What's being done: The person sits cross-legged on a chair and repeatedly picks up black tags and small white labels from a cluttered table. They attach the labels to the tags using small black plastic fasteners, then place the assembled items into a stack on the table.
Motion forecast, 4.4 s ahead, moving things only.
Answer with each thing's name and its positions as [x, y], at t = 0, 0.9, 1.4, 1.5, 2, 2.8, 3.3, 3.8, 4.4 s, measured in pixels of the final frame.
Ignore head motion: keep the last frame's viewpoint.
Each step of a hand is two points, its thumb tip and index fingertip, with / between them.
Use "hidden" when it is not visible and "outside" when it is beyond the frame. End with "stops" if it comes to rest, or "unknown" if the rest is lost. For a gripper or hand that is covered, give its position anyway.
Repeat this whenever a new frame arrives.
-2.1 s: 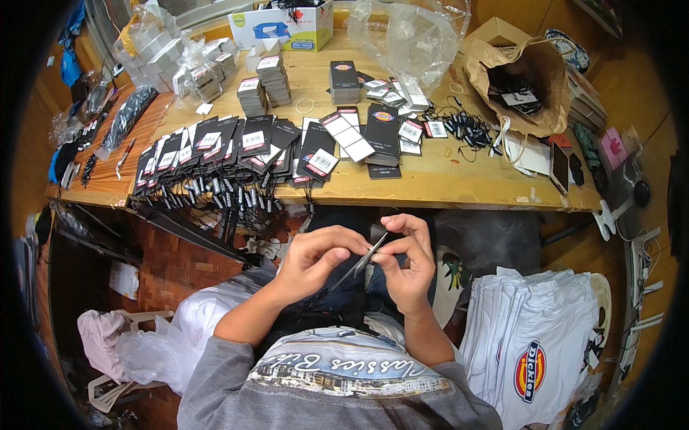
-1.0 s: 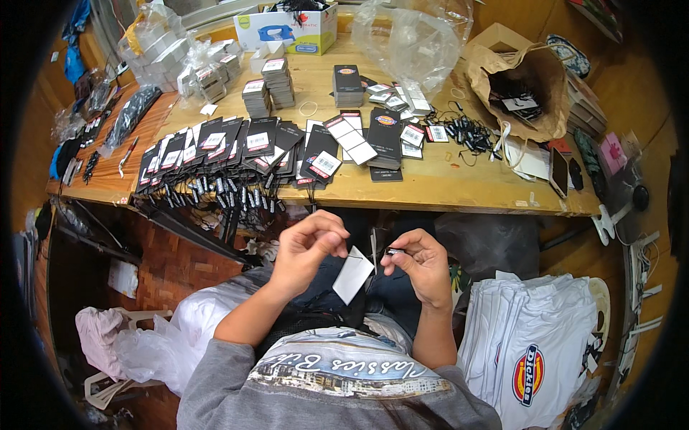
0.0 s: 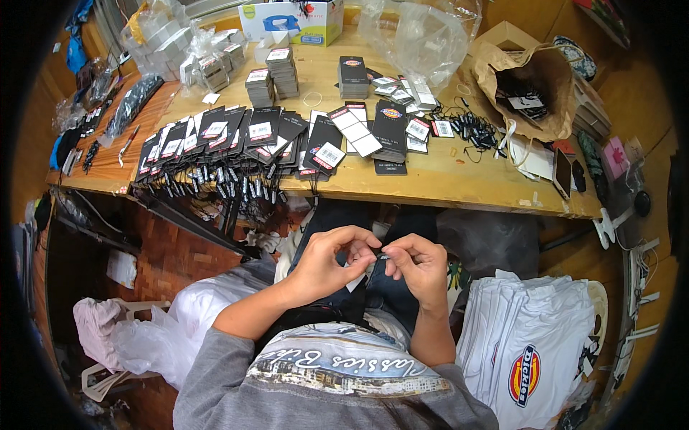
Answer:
black hang tag bundle with barcode label and cord: [366, 269] [358, 294] [333, 145] [325, 142] stops
long white strip tag: [354, 131] [354, 131] [354, 131] [354, 131] [354, 131] [371, 126] [380, 88] hidden hidden
black Dickies logo tag: [390, 125] [390, 125] [390, 125] [390, 125] [390, 125] [410, 127] [417, 109] [404, 129] [415, 157]
left hand: [370, 258]/[374, 244] [361, 283]/[388, 282] [298, 172]/[304, 161] [297, 157]/[301, 145] [334, 133]/[338, 112] [360, 135]/[363, 96] [374, 77]/[369, 68] [394, 105]/[393, 107] [401, 138]/[395, 145]
right hand: [391, 248]/[387, 250] [389, 272]/[386, 273] [348, 299]/[352, 284] [332, 284]/[335, 273] [373, 160]/[375, 122] [416, 137]/[419, 105] [423, 94]/[426, 83] [450, 129]/[453, 118] [463, 119]/[466, 119]

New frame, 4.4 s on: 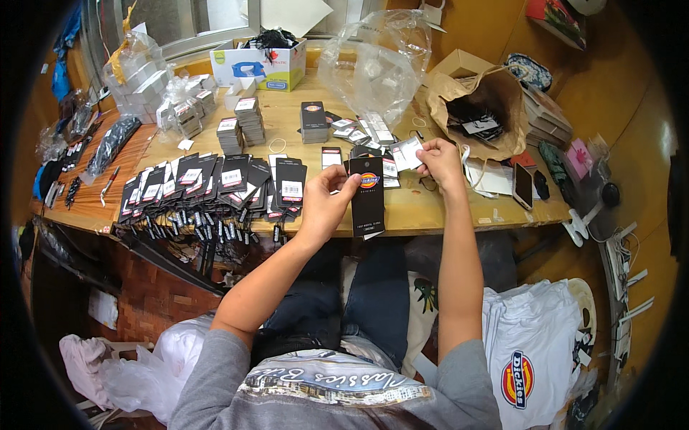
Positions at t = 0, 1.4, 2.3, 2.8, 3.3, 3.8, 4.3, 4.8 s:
long white strip tag: hidden hidden [365, 289] [339, 308] [326, 300] [328, 311] hidden hidden
black Dickies logo tag: [367, 196] [359, 234] [372, 265] [339, 292] [326, 278] [334, 289] [333, 270] [339, 272]
small white barcode label: [406, 154] [365, 221] [392, 249] [349, 286] [325, 259] [338, 272] [350, 275] [350, 273]
black cord fastener: hidden [441, 118] [412, 203] [380, 265] [374, 276] [369, 283] hidden hidden
left hand: [357, 178]/[352, 185] [357, 214]/[354, 212] [386, 236]/[389, 229] [343, 278]/[343, 273] [317, 251]/[329, 253] [338, 275]/[342, 265] [346, 280]/[337, 268] [345, 280]/[339, 272]
right hand: [417, 153]/[420, 152] [439, 119]/[439, 117] [418, 204]/[403, 195] [469, 232]/[442, 212] [390, 280]/[386, 267] [375, 285]/[372, 280] [357, 277]/[363, 276] [359, 277]/[366, 278]

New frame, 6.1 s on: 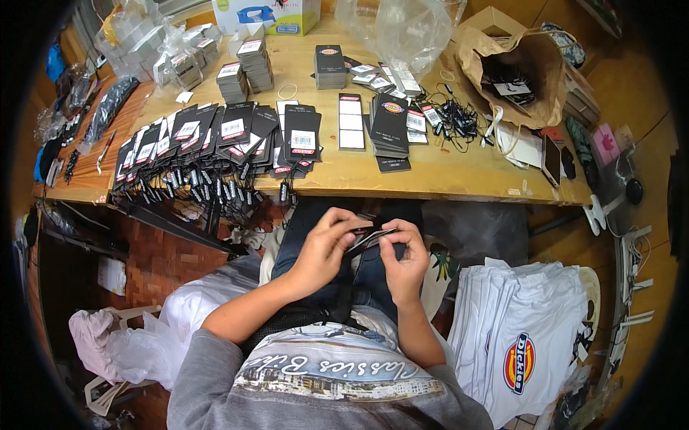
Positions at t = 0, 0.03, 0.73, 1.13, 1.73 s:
black Dickies logo tag: [368, 241] [368, 241] [372, 244] [358, 257] [370, 254]
small white barcode label: [362, 229] [361, 227] [366, 245] [354, 263] [337, 233]
left hand: [356, 240]/[365, 225] [353, 236]/[362, 222] [359, 247]/[366, 241] [359, 242]/[365, 236] [325, 221]/[322, 221]

